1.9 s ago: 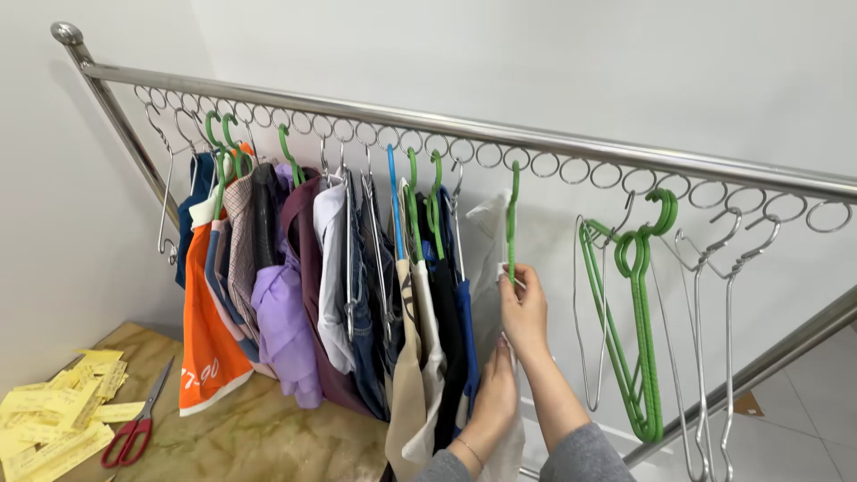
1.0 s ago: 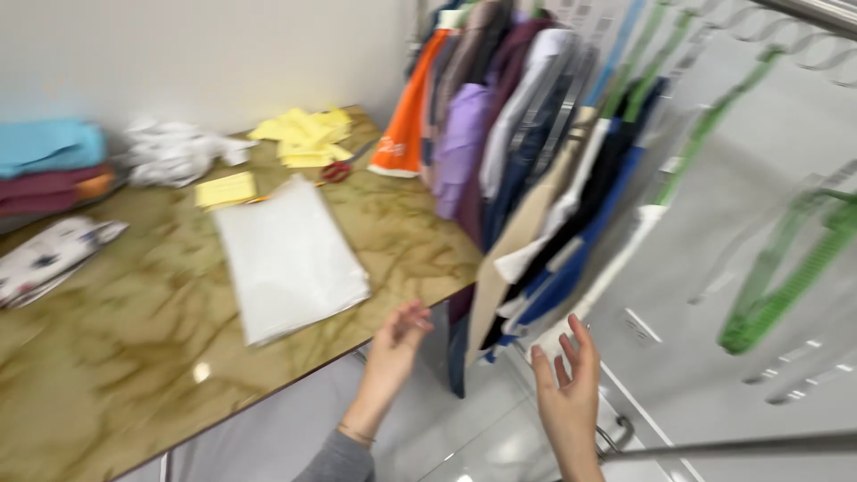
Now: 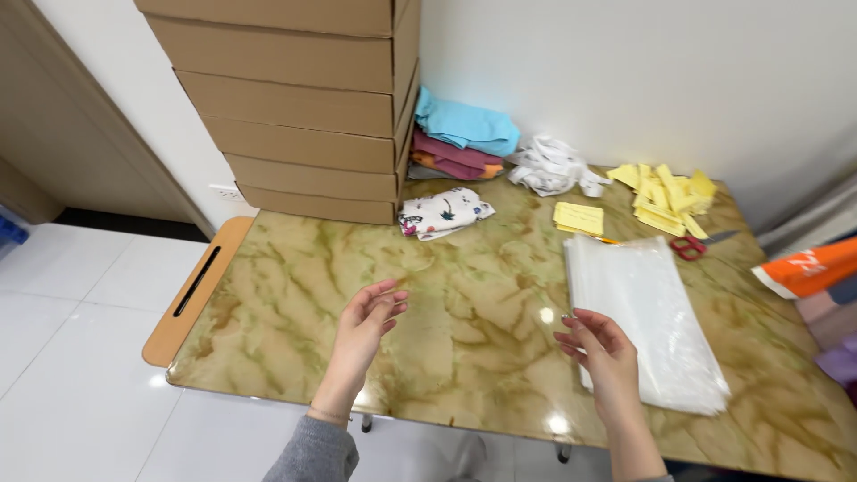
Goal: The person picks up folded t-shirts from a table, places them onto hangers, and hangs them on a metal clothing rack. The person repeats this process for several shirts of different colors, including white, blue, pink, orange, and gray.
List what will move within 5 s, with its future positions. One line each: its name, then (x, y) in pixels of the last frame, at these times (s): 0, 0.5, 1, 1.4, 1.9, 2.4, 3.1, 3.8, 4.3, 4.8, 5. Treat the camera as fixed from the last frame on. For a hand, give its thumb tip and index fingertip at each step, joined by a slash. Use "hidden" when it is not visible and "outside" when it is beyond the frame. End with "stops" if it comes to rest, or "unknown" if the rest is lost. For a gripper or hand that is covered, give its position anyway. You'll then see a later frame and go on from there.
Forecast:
white printed t-shirt: (445, 213) (445, 213) (463, 222) (536, 240) (586, 371) outside outside outside outside outside outside
left hand: (386, 299)/(395, 285) (439, 226)/(438, 218) (443, 248)/(434, 215) (516, 262)/(518, 259) (570, 371)/(572, 378) outside outside outside outside outside outside
right hand: (577, 325)/(575, 316) (556, 212)/(557, 204) (549, 244)/(545, 238) (560, 271)/(546, 273) (607, 400)/(607, 391) outside outside outside outside outside outside

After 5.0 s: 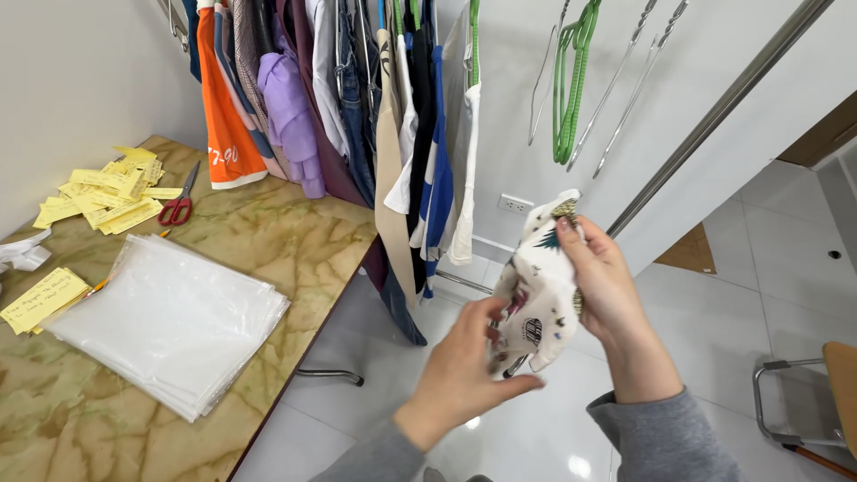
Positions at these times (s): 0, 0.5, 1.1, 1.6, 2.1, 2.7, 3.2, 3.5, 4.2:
white printed t-shirt: (538, 295) (517, 351) (510, 330) (394, 100) (378, 34) (455, 225) (486, 266) (481, 313) (464, 274)
silver wire hanger: (542, 78) (542, 78) (542, 78) (542, 78) (548, 56) (590, 332) (577, 326) (609, 344) (562, 287)
left hand: (543, 386)/(506, 307) (537, 270)/(532, 287) (483, 248)/(480, 281) (435, 99)/(430, 127) (421, 67)/(430, 91) (423, 177)/(457, 157) (538, 297)/(552, 246) (506, 254)/(483, 257) (443, 224)/(411, 222)
right hand: (560, 222)/(550, 232) (546, 325)/(538, 315) (539, 298)/(542, 303) (544, 140)/(569, 125) (560, 112)/(558, 107) (620, 387)/(613, 348) (584, 361)/(576, 315) (700, 367)/(610, 362) (614, 352)/(610, 348)

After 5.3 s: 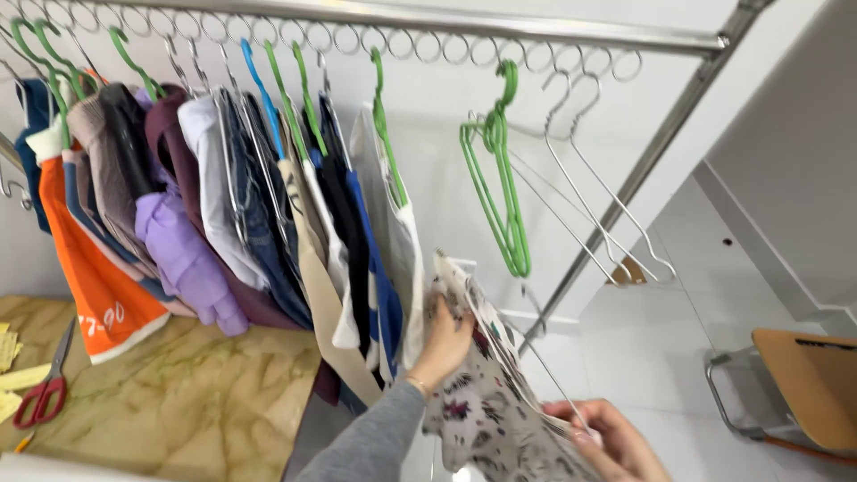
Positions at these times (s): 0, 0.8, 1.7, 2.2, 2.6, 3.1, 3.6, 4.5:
white printed t-shirt: (489, 395) (414, 182) (454, 257) stops
silver wire hanger: (536, 359) (428, 139) hidden hidden hidden hidden hidden hidden
left hand: (471, 311)/(434, 291) (445, 257)/(452, 252) outside outside unknown
right hand: (572, 430)/(571, 432) (438, 211)/(444, 198) (370, 416)/(358, 409) outside outside outside outside outside

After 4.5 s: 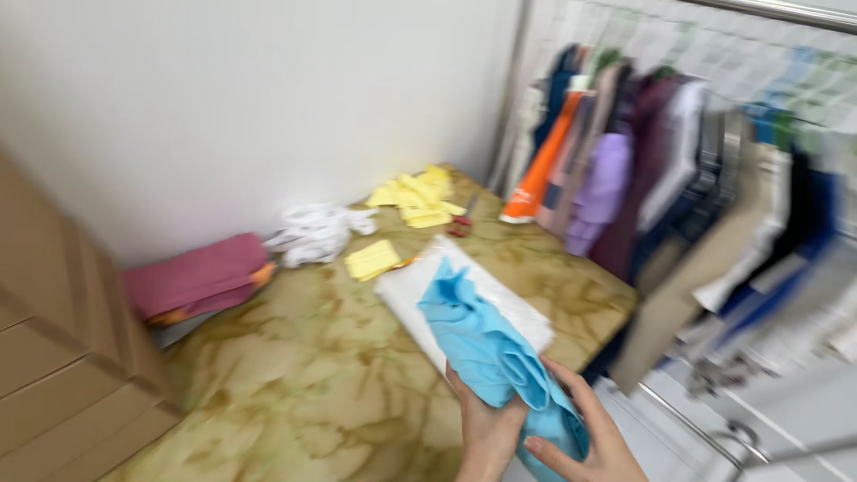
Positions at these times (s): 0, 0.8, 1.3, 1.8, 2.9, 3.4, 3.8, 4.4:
light blue shirt: (495, 355) outside outside outside outside outside outside outside
left hand: (536, 382)/(462, 345) (716, 421)/(738, 429) outside/(751, 459) (705, 411)/(692, 417) outside/(820, 376) (813, 449)/(771, 401) (728, 316)/(717, 285) (812, 275)/(827, 274)
right hand: (527, 439)/(543, 361) outside outside outside outside outside outside outside

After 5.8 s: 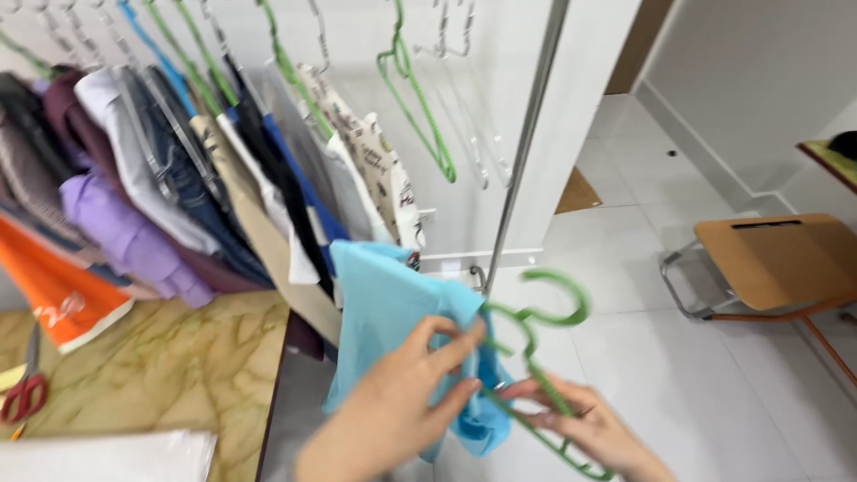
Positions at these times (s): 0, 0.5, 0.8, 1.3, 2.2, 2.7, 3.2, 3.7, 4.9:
light blue shirt: (402, 328) (415, 421) (420, 400) (400, 387) (567, 375) (584, 378) (445, 267) (363, 109) (364, 166)
green plastic hanger: (529, 368) (563, 351) (581, 340) (443, 315) (611, 316) (635, 323) (445, 242) (371, 51) (350, 52)
left hand: (474, 382)/(486, 325) (417, 319)/(389, 326) (415, 325)/(390, 334) (309, 329)/(310, 329) (451, 302)/(439, 309) (503, 286)/(485, 283) (405, 196)/(412, 210) (398, 175)/(394, 180) (352, 329)/(342, 320)
right hand: (533, 418)/(511, 391) (629, 334)/(597, 338) (508, 344)/(507, 340) (588, 298)/(614, 310) (667, 343)/(665, 340) (716, 377)/(716, 380) (481, 333)/(483, 333) (400, 129)/(403, 137) (417, 341)/(408, 333)

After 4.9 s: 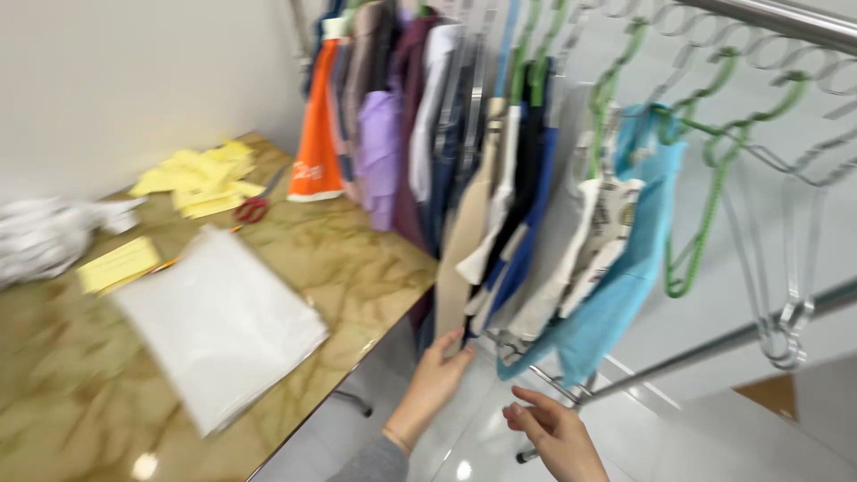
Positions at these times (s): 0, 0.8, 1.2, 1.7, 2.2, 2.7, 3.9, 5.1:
dark pink t-shirt: hidden outside outside outside outside (30, 375) (583, 419) (501, 401)
left hand: (471, 348)/(464, 330) outside outside outside outside outside (451, 362)/(463, 359) (520, 346)/(539, 352)
right hand: (518, 410)/(511, 391) (128, 366)/(127, 363) outside outside outside (121, 390)/(139, 364) (657, 421)/(659, 401) outside/(607, 457)

